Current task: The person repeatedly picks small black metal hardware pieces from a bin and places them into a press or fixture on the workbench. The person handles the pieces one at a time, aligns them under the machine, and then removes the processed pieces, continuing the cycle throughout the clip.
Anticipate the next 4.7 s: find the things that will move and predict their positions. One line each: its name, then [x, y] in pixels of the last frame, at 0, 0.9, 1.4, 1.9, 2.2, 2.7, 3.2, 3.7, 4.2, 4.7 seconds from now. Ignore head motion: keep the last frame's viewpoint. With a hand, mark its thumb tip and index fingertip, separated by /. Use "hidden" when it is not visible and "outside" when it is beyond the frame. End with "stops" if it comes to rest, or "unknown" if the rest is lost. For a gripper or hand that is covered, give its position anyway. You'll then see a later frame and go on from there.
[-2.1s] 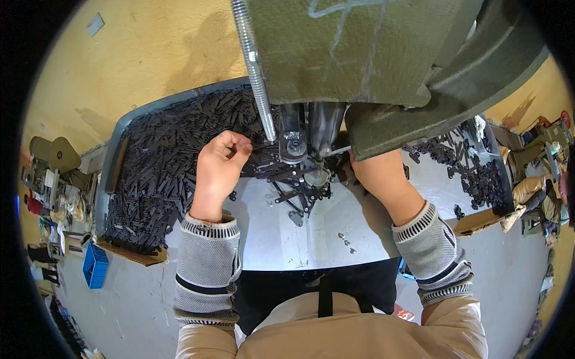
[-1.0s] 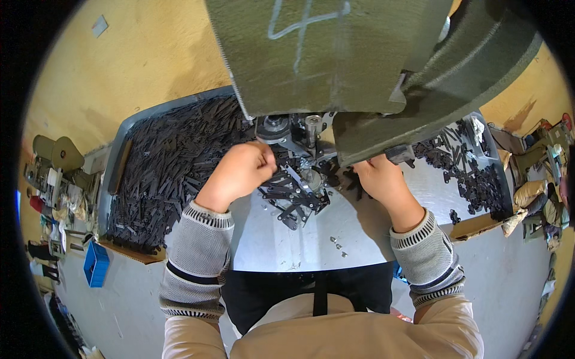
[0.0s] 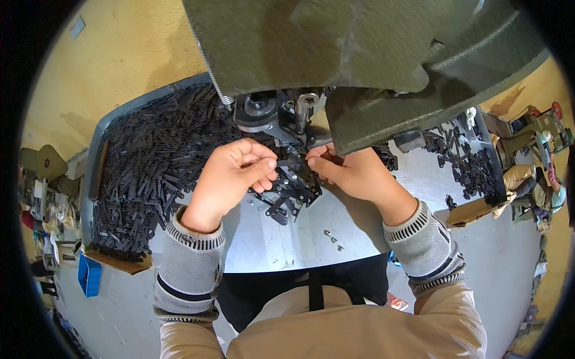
flat black metal strip: [287, 163] [283, 158] [264, 158] [264, 153] [251, 141] [265, 169] hidden hidden hidden hidden
small black metal bracket: [305, 162] [308, 159] [292, 157] hidden hidden hidden hidden hidden hidden hidden
left hand: [274, 163]/[272, 161] [268, 153]/[271, 157] [241, 141]/[242, 136] [247, 156]/[247, 150] [230, 144]/[225, 140] [252, 169]/[246, 165] [253, 179]/[250, 171] [275, 159]/[270, 157] [269, 145]/[271, 147] [289, 163]/[291, 154]
right hand: [313, 162]/[314, 161] [330, 175]/[330, 162] [305, 165]/[306, 152] [351, 137]/[351, 118] [354, 141]/[352, 120] [350, 132]/[345, 118] [336, 141]/[334, 149] [324, 154]/[324, 159] [324, 156]/[323, 161] [321, 160]/[320, 160]

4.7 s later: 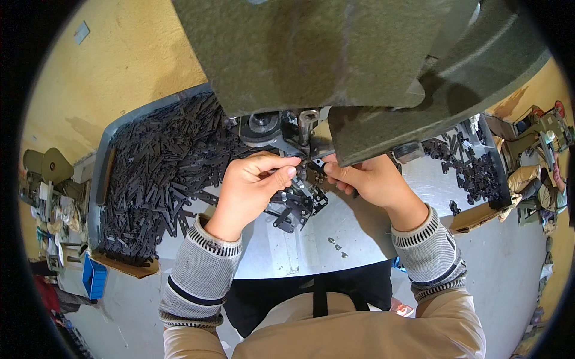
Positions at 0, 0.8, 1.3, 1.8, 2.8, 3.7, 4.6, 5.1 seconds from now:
flat black metal strip: [297, 163] [292, 168] [288, 164] [276, 166] [271, 167] [266, 172] hidden hidden
small black metal bracket: [318, 163] [315, 173] [313, 166] [299, 168] [296, 163] hidden hidden hidden
flat black metal strip: hidden hidden hidden hidden hidden hidden [278, 178] [290, 171]
small black metal bracket: hidden hidden hidden hidden hidden hidden [327, 166] [311, 169]
left hand: [294, 172]/[297, 163] [282, 170]/[281, 172] [277, 162]/[276, 165] [256, 150]/[259, 151] [251, 152]/[252, 146] [251, 177]/[247, 172] [267, 178]/[261, 173] [282, 180]/[278, 174]
right hand: [326, 168]/[325, 168] [331, 162]/[332, 155] [333, 156]/[334, 149] [346, 147]/[349, 132] [318, 170]/[317, 160] [343, 158]/[351, 156] [334, 161]/[331, 163] [319, 165]/[320, 181]

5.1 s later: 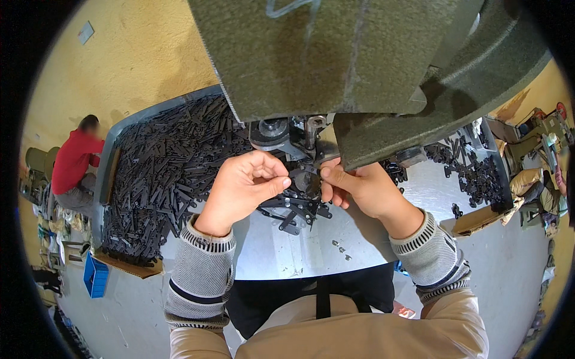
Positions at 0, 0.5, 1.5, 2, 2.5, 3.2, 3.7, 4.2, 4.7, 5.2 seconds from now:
flat black metal strip: [296, 174] [296, 177] [291, 168] [267, 164] [276, 169] [246, 166] hidden hidden hidden hidden
small black metal bracket: [316, 172] [313, 175] [315, 176] [297, 165] [303, 168] hidden hidden hidden hidden hidden
flat black metal strip: hidden hidden hidden hidden hidden hidden [232, 181] [283, 167] [298, 168] [297, 173]
small black metal bracket: hidden hidden hidden hidden hidden hidden hidden [328, 174] [319, 169] [313, 172]
left hand: [288, 182]/[284, 176] [285, 178]/[285, 177] [275, 161]/[276, 165] [242, 150]/[246, 147] [256, 157]/[258, 153] [226, 168]/[226, 160] [236, 191]/[235, 183] [270, 158]/[268, 159] [289, 173]/[286, 168] [288, 175]/[287, 171]
right hand: [324, 168]/[324, 184] [318, 175]/[321, 182] [369, 186]/[371, 181] [325, 171]/[327, 162] [328, 173]/[329, 162] [361, 185]/[358, 178] [359, 168]/[359, 161] [335, 171]/[331, 175] [327, 171]/[328, 182] [319, 174]/[321, 178]

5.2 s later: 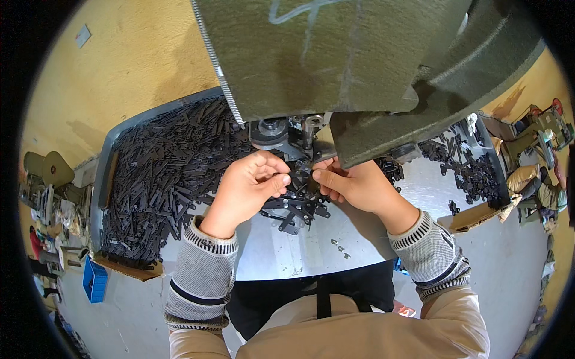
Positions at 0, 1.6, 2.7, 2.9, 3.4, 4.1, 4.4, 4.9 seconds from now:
flat black metal strip: [295, 174] [271, 171] [250, 180] hidden hidden hidden hidden hidden
small black metal bracket: [311, 172] [298, 169] hidden hidden hidden hidden hidden hidden
flat black metal strip: hidden hidden hidden hidden hidden [276, 166] [284, 169] [297, 171]
left hand: [286, 175]/[284, 172] [248, 158]/[250, 152] [231, 190]/[229, 182] [232, 193]/[229, 185] [277, 188]/[275, 175] [262, 162]/[262, 164] [271, 168]/[271, 162] [284, 170]/[281, 170]
right hand: [316, 174]/[318, 178] [312, 175]/[312, 165] [345, 183]/[347, 178] [345, 183]/[348, 180] [357, 182]/[357, 176] [330, 159]/[329, 144] [341, 152]/[338, 138] [344, 153]/[342, 143]

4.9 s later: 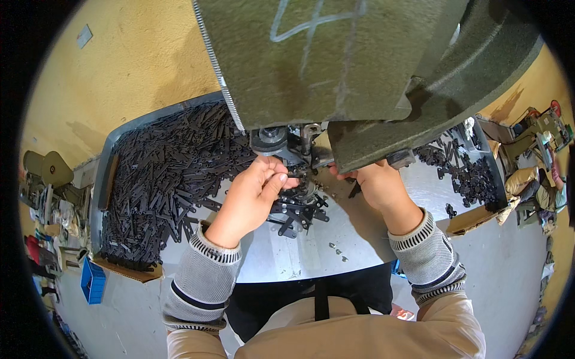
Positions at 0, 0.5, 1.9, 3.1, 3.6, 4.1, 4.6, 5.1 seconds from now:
bunch of riveted black metal hinges: [295, 214] [295, 214] [295, 214] [295, 214] [295, 214] [295, 214] [295, 214] [294, 252]
flat black metal strip: [296, 176] [289, 176] [293, 179] [267, 174] [273, 176] [272, 177] [272, 188] hidden
small black metal bracket: hidden [316, 178] [313, 183] [296, 172] [296, 174] [294, 179] [298, 185] hidden
left hand: [283, 175]/[281, 174] [276, 171]/[276, 172] [278, 177]/[278, 179] [248, 161]/[250, 160] [254, 169]/[257, 164] [254, 169]/[261, 168] [257, 189]/[265, 181] [285, 268]/[283, 255]
right hand: [342, 158]/[340, 149] [327, 176]/[326, 176] [369, 199]/[363, 189] [315, 177]/[316, 166] [328, 169]/[330, 155] [354, 148]/[354, 136] [325, 209]/[327, 202] [326, 258]/[330, 253]

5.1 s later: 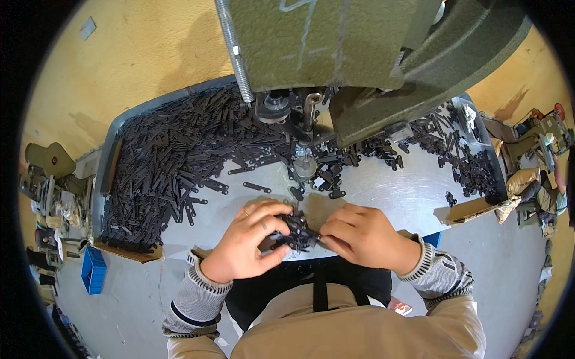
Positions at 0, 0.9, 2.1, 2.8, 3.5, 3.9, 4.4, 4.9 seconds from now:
bunch of riveted black metal hinges: [295, 232] [300, 253] [302, 259] [302, 259] hidden hidden hidden hidden
left hand: [285, 249]/[283, 235] [284, 270]/[296, 259] [274, 264]/[271, 256] [281, 285]/[279, 274] [286, 267]/[304, 256] [292, 272]/[302, 263] [281, 285]/[286, 276] [294, 290]/[290, 285]
right hand: [326, 240]/[330, 234] [316, 272]/[303, 232] [329, 239]/[331, 229] [335, 241]/[340, 235] [328, 238]/[329, 230] [333, 259]/[335, 247] [332, 277]/[325, 268] [336, 259]/[338, 256]

